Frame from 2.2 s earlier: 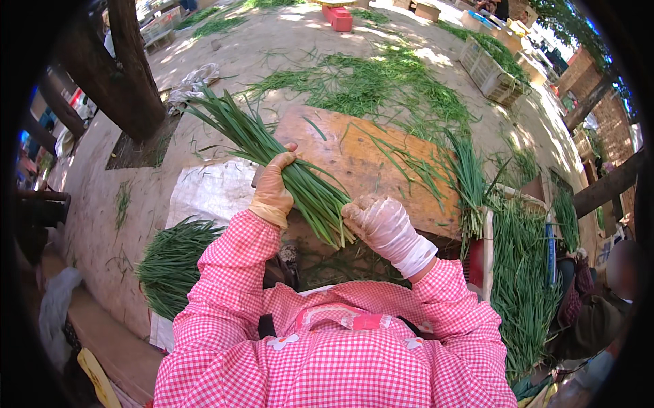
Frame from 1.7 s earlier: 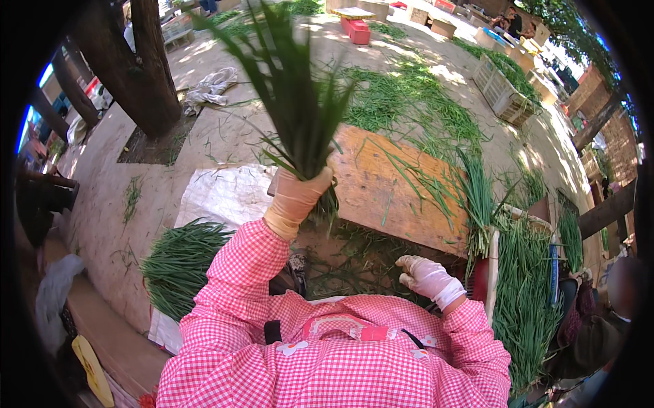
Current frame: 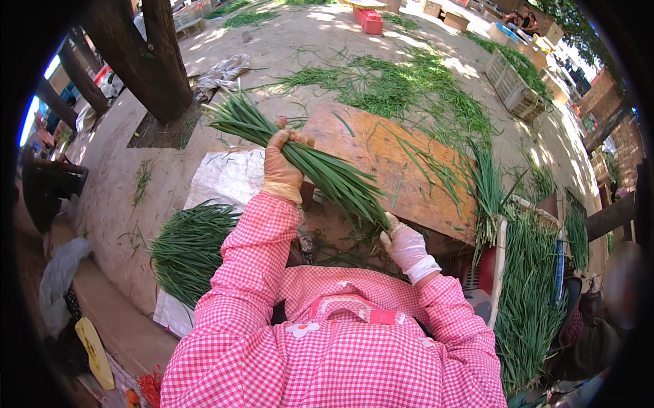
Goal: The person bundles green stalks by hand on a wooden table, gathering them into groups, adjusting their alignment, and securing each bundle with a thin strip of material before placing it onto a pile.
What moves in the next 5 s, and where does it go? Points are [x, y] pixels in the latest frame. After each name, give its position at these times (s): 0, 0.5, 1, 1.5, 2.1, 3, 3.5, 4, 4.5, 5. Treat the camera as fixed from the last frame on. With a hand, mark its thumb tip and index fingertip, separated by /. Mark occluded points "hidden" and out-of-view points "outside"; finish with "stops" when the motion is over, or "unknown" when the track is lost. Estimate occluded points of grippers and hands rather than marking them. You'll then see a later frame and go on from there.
thick bunch of green stalks: [298, 156] [297, 156] [294, 158] [305, 160] [313, 163] [310, 162] stops
left hand: [288, 132]/[286, 120] [269, 130]/[270, 125] [267, 140]/[270, 142] [277, 139]/[279, 142] [292, 136]/[293, 139] [294, 141]/[299, 142] [295, 139]/[298, 143] [285, 138]/[288, 141] stops
right hand: [383, 235]/[388, 210] [388, 232]/[389, 232] [420, 197]/[413, 201] [372, 195]/[376, 201] [411, 171]/[406, 179] [393, 203]/[396, 201] [379, 208]/[386, 202] [443, 201]/[429, 200] [424, 204]/[423, 204] [388, 216]/[385, 218]

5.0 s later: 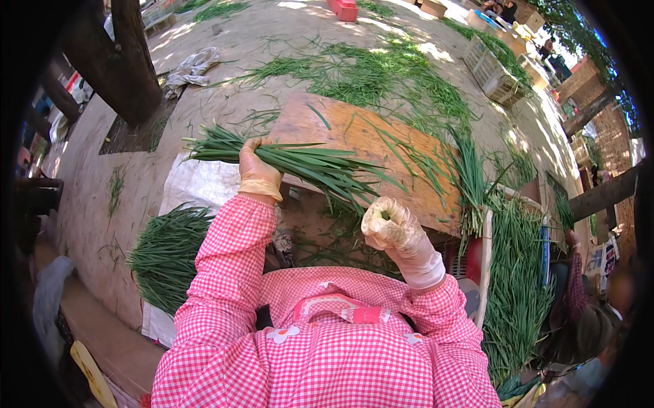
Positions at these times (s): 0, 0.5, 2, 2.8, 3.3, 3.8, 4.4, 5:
thick bunch of green stalks: [282, 159] [286, 160] [182, 299] [177, 306] hidden hidden hidden hidden
loose bunch of green stalks: [469, 182] [469, 182] [469, 182] [469, 182] [469, 182] [473, 178] [424, 182] [422, 176]
left hand: [257, 137]/[262, 138] [265, 137]/[272, 138] [172, 290]/[173, 292] [230, 279]/[211, 265] [240, 258]/[240, 249] [334, 210]/[345, 184] [360, 292]/[359, 290] [366, 223]/[367, 222]
right hand: [374, 220]/[370, 221] [336, 207]/[342, 199] [367, 243]/[372, 248] [352, 258]/[354, 261] [375, 270]/[377, 263] [458, 218]/[481, 213] [394, 227]/[408, 204] [409, 216]/[413, 205]

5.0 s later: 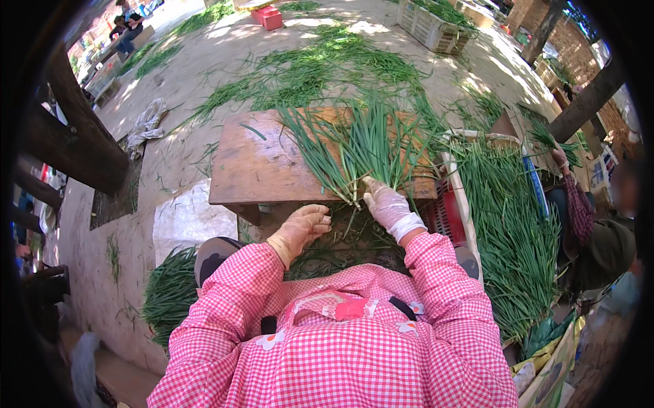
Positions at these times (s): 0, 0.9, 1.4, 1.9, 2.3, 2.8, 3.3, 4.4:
loose bunch of green stalks: [363, 151] [339, 143] stops
left hand: [323, 215]/[327, 213] [316, 199]/[332, 204] [314, 200]/[323, 202] [307, 197]/[314, 198] [314, 198]/[324, 200] [302, 194]/[311, 193] [312, 195]/[318, 199] [322, 207]/[329, 206]
right hand: [366, 195]/[367, 182] [340, 228]/[349, 225] [333, 231]/[331, 214] [385, 201]/[379, 190] [322, 228]/[320, 219] [364, 220]/[369, 198] [337, 207]/[336, 220] [359, 193]/[368, 187]

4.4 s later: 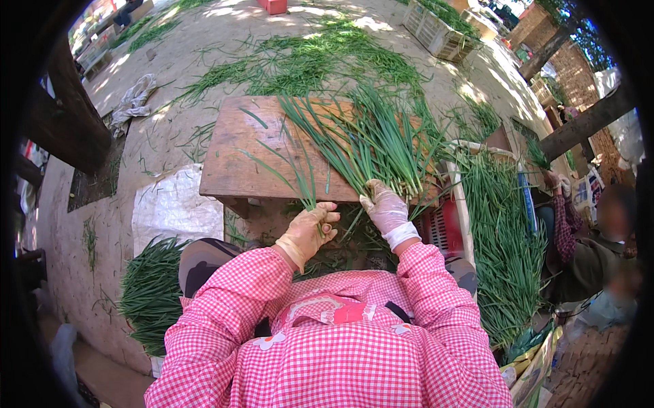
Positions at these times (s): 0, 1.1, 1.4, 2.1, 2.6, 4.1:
fan-shaped bunch of green stalks: [308, 196] [315, 194] [314, 186] [326, 176] [324, 183] [300, 173]
left hand: [325, 207]/[332, 206] [333, 212]/[332, 208] [334, 216]/[334, 203] [334, 231]/[338, 230] [330, 216]/[333, 202] [317, 200]/[319, 206]
right hand: [362, 194]/[371, 189] [370, 187]/[370, 178] [327, 202]/[332, 201] [326, 201]/[334, 207] [337, 202]/[339, 206] [328, 215]/[335, 219]

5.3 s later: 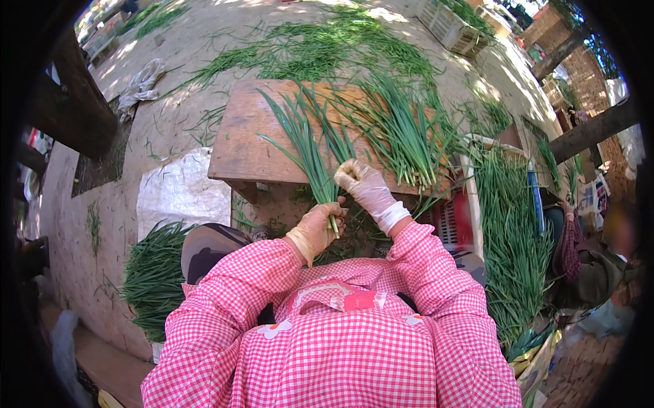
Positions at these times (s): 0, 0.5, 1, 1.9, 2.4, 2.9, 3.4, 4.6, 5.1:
fan-shaped bunch of green stalks: [315, 168] [308, 163] [304, 152] [313, 163] [320, 160] [314, 160] [315, 156] [312, 158] [301, 147]
left hand: [340, 208]/[342, 206] [333, 192]/[334, 196] [325, 183]/[327, 183] [328, 190]/[328, 193] [335, 189]/[336, 194] [326, 190]/[334, 191] [328, 192]/[335, 195] [328, 190]/[333, 193] [322, 174]/[317, 183]
right hand: [341, 177]/[343, 176] [360, 204]/[360, 215] [410, 167]/[428, 154] [364, 208]/[369, 202] [339, 209]/[346, 208] [353, 205]/[357, 191] [328, 218]/[329, 218] [365, 202]/[353, 198] [400, 169]/[412, 172]

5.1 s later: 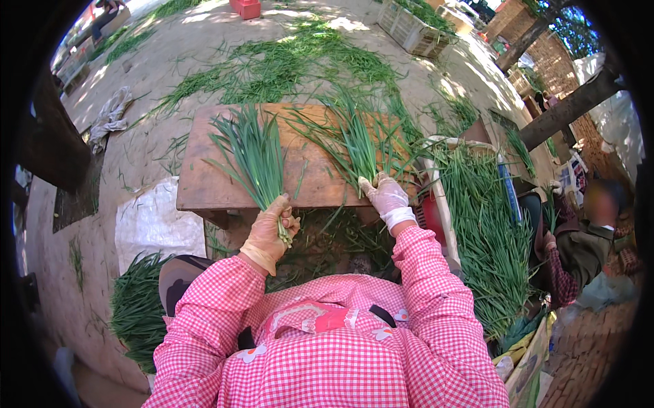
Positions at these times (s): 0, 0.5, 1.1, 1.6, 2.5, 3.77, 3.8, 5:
fan-shaped bunch of green stalks: [262, 171] [270, 175] [273, 179] [274, 179] [271, 171] [278, 169] [279, 169] [262, 170]
left hand: [285, 196]/[281, 205] [295, 203]/[294, 206] [299, 211]/[300, 213] [297, 212]/[299, 214] [307, 211]/[310, 213] [314, 217]/[312, 212] [313, 217]/[311, 211] [284, 207]/[287, 202]
right hand: [365, 181]/[377, 183] [352, 192]/[352, 195] [323, 211]/[324, 207] [317, 235]/[319, 226] [329, 208]/[332, 208] [316, 218]/[322, 220] [318, 222]/[324, 222] [346, 186]/[361, 181]

